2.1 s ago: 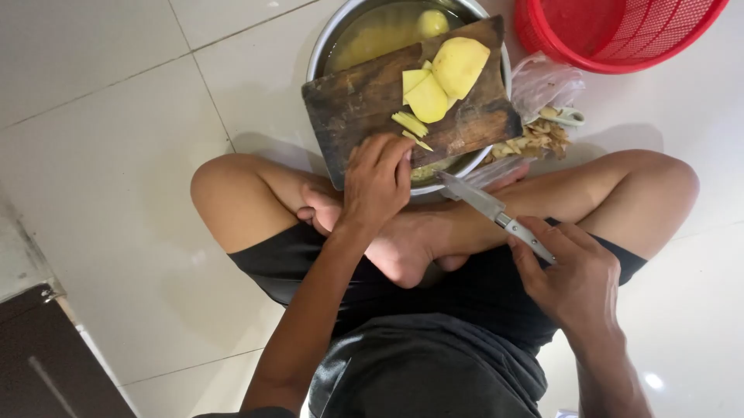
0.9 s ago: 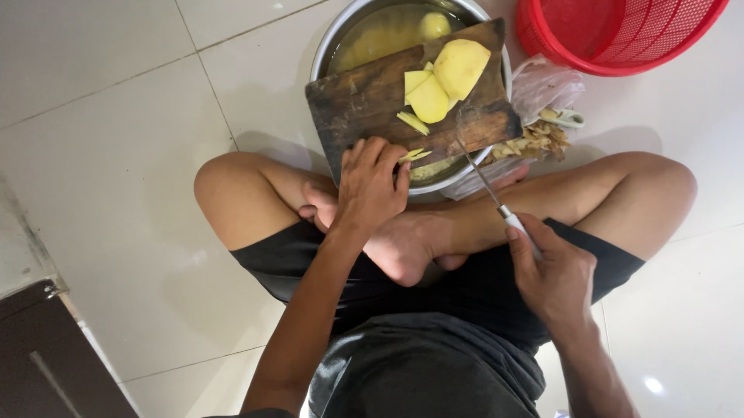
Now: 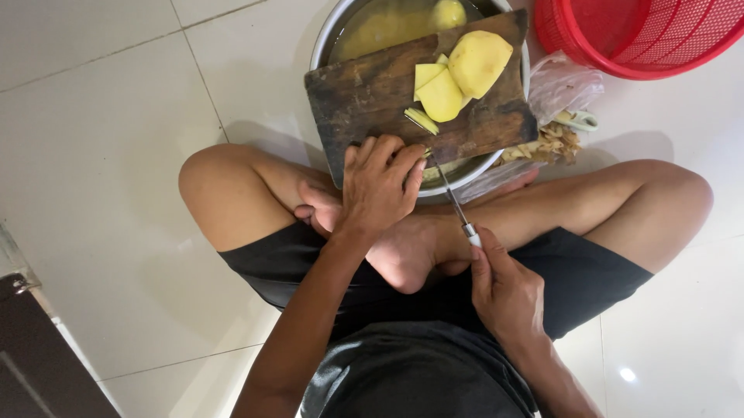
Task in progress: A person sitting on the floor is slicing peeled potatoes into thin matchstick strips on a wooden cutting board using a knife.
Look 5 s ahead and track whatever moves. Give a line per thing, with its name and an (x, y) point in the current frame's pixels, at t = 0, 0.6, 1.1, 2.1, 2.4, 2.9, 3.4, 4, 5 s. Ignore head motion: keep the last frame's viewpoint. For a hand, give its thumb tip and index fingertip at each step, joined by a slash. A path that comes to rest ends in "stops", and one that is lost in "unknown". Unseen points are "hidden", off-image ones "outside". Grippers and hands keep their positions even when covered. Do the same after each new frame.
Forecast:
white-handled knife: (462, 216) (461, 218) (459, 218) (454, 213) (456, 222) (454, 214) (449, 218) (446, 215) (460, 220)
left hand: (424, 162)/(422, 156) (422, 159)/(422, 156) (417, 162)/(421, 162) (420, 160)/(418, 161) (417, 164)/(414, 162) (418, 166)/(414, 161) (414, 164)/(411, 168) (414, 164)/(412, 165) (405, 173)/(407, 156)
right hand: (477, 252)/(478, 229) (474, 251)/(474, 229) (474, 254)/(477, 230) (465, 241)/(468, 221) (469, 255)/(470, 234) (465, 242)/(467, 222) (458, 244)/(462, 225) (451, 239)/(458, 225) (462, 246)/(466, 217)

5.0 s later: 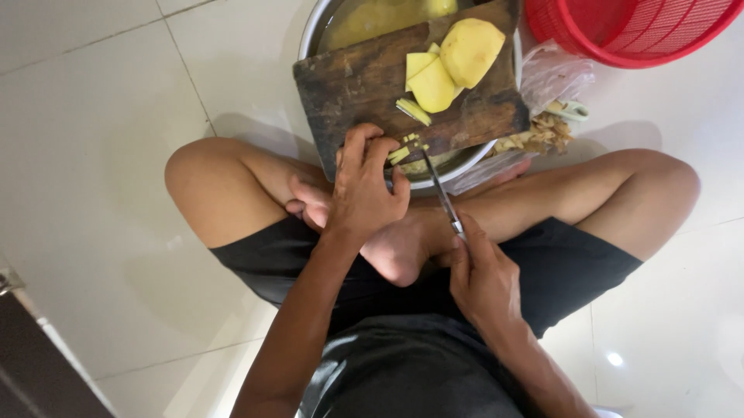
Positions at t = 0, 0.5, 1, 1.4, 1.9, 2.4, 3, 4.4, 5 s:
white-handled knife: (451, 212) (442, 217) (440, 218) (442, 219) (436, 216) stops
left hand: (395, 166)/(397, 148) (400, 160)/(400, 153) (400, 156)/(400, 156) (400, 156)/(399, 154) (399, 155)/(400, 154) (398, 159)/(396, 158) (397, 161)/(394, 160) (393, 166)/(387, 160) (392, 166)/(386, 157)
right hand: (453, 238)/(457, 209) (452, 249)/(452, 221) (449, 245)/(448, 218) (450, 245)/(449, 217) (444, 241)/(444, 216) (443, 244)/(444, 218) (444, 243)/(444, 218) (438, 243)/(441, 219) (434, 236)/(437, 212)

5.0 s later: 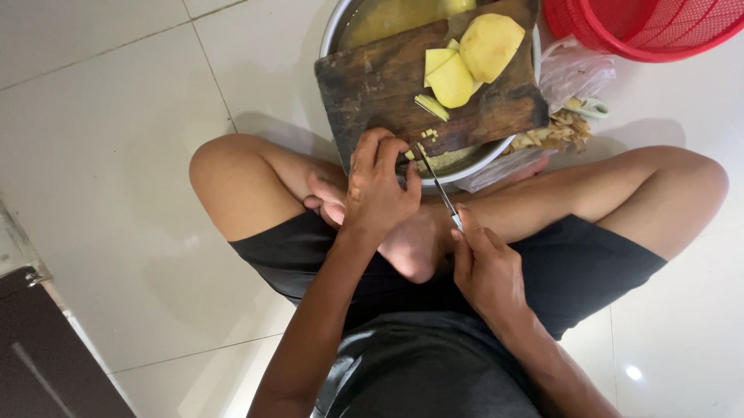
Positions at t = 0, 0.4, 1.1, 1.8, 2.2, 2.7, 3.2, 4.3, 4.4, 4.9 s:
white-handled knife: (451, 209) (449, 215) (491, 213) (532, 198) (508, 185) (512, 184) (509, 177) (497, 184) (493, 186) (483, 197)
bunch of potato strips: (409, 154) (411, 153) (415, 152) (435, 136) hidden hidden hidden hidden hidden hidden
bunch of potato strips: (431, 107) (431, 107) (431, 107) (431, 107) (431, 107) (431, 107) (431, 107) (427, 135) stops
left hand: (410, 160)/(405, 151) (407, 159)/(402, 154) (407, 155)/(408, 153) (407, 163)/(432, 135) (416, 168)/(437, 151) (427, 162)/(428, 157) (424, 159)/(429, 146) (425, 157)/(416, 140) (426, 156)/(417, 138) (432, 143)/(428, 132)
right hand: (452, 230)/(456, 205) (457, 239)/(456, 215) (498, 236)/(498, 212) (552, 222)/(553, 192) (522, 210)/(519, 181) (531, 207)/(524, 177) (519, 202)/(518, 175) (507, 210)/(511, 188) (497, 206)/(504, 188) (489, 221)/(494, 196)

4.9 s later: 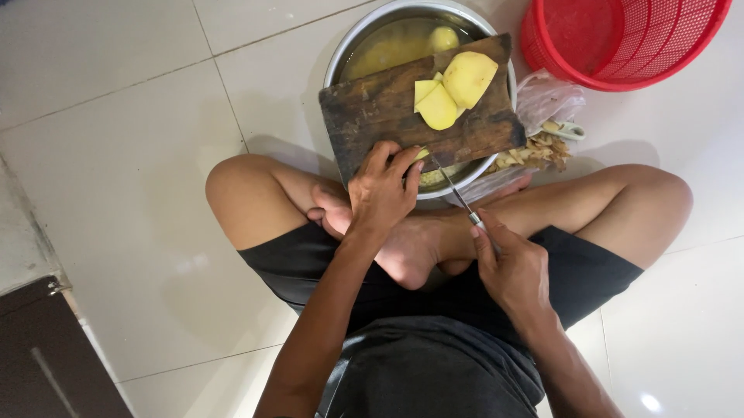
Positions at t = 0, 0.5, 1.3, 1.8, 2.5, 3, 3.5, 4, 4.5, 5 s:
white-handled knife: (468, 209) (464, 210) (461, 212) (454, 205) (447, 202) (450, 214) (449, 211) (444, 202) (444, 212) (443, 214)
left hand: (422, 161)/(418, 151) (421, 156)/(417, 153) (418, 157)/(417, 155) (422, 159)/(415, 154) (416, 161)/(413, 158) (412, 160)/(411, 161) (413, 165)/(410, 159) (409, 161)/(409, 164) stops
right hand: (474, 230)/(479, 208) (471, 233)/(477, 212) (466, 234)/(471, 215) (458, 226)/(464, 211) (450, 221)/(454, 204) (454, 237)/(461, 217) (454, 233)/(459, 216) (445, 220)/(449, 204) (449, 232)/(454, 219) (446, 234)/(451, 217)

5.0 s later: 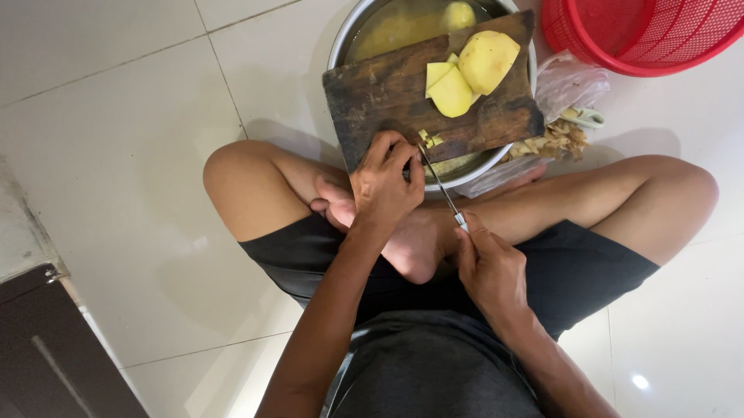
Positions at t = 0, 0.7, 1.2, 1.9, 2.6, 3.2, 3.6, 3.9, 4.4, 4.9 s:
white-handled knife: (453, 209) (452, 212) (450, 211) (445, 216) (482, 200) (492, 192) (505, 205) (498, 190) (509, 194) (504, 192)
bunch of potato strips: (418, 147) (418, 150) (413, 153) (410, 156) (423, 141) (431, 162) hidden hidden hidden hidden
left hand: (415, 153)/(416, 158) (411, 156)/(413, 157) (409, 161)/(409, 158) (405, 164)/(404, 157) (403, 156)/(406, 132) (408, 176)/(427, 154) (421, 187)/(432, 183) (421, 177)/(422, 155) (439, 167)/(439, 163) (456, 112)/(457, 82)
right hand: (456, 230)/(462, 212) (451, 233)/(460, 214) (456, 234)/(461, 216) (447, 235)/(451, 217) (486, 219)/(492, 204) (501, 208)/(498, 190) (519, 221)/(516, 205) (520, 200)/(511, 193) (528, 207)/(524, 214) (514, 191)/(490, 220)

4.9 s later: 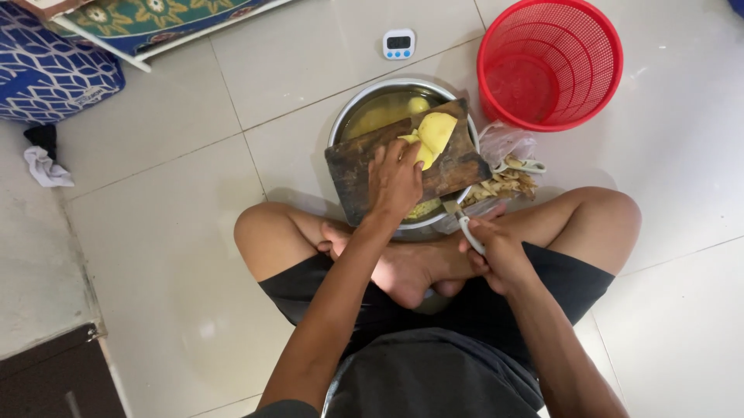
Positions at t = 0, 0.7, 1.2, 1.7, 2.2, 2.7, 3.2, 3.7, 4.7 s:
white-handled knife: (462, 217) (476, 240) (474, 239) (474, 240) (473, 242) (484, 248) (454, 234) (466, 225) (475, 226)
rounded potato slice: (422, 154) (417, 154) (417, 154) (417, 154) (417, 154) (414, 159) (380, 184) stops
left hand: (420, 165)/(418, 145) (397, 217)/(390, 200) (402, 210)/(390, 203) (408, 209)/(390, 202) (408, 195)/(404, 201) (421, 167)/(408, 155) (383, 175)/(373, 159) (377, 195)/(374, 171) (405, 215)/(385, 166)
right hand: (469, 216)/(454, 239) (486, 255)/(483, 238) (487, 256)/(483, 238) (485, 257)/(485, 239) (486, 259)/(482, 238) (496, 267)/(491, 247) (475, 252)/(467, 244) (495, 239)/(473, 221) (498, 245)/(490, 224)

